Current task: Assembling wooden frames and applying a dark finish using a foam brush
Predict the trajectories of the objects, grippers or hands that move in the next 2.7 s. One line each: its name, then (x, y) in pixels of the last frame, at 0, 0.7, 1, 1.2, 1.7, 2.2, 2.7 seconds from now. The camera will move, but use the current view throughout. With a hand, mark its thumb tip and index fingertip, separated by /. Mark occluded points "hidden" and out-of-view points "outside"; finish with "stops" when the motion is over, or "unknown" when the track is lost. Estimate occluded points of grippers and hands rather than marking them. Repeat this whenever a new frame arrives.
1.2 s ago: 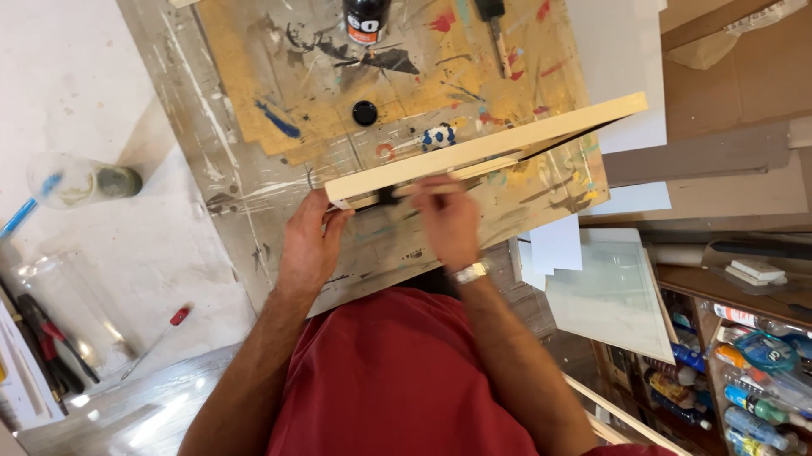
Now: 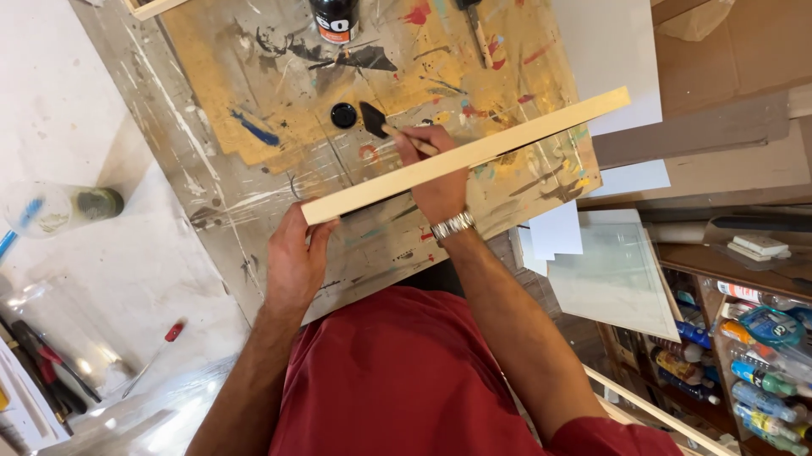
black foam brush with wooden handle: (391, 130) (498, 175) (468, 189) (512, 172) (461, 198) (489, 190) (492, 194)
right hand: (400, 138)/(405, 130) (494, 185)/(496, 181) (468, 196)/(467, 195) (497, 175)/(497, 174) (454, 197)/(451, 193) (476, 187)/(473, 186) (489, 195)/(489, 194)

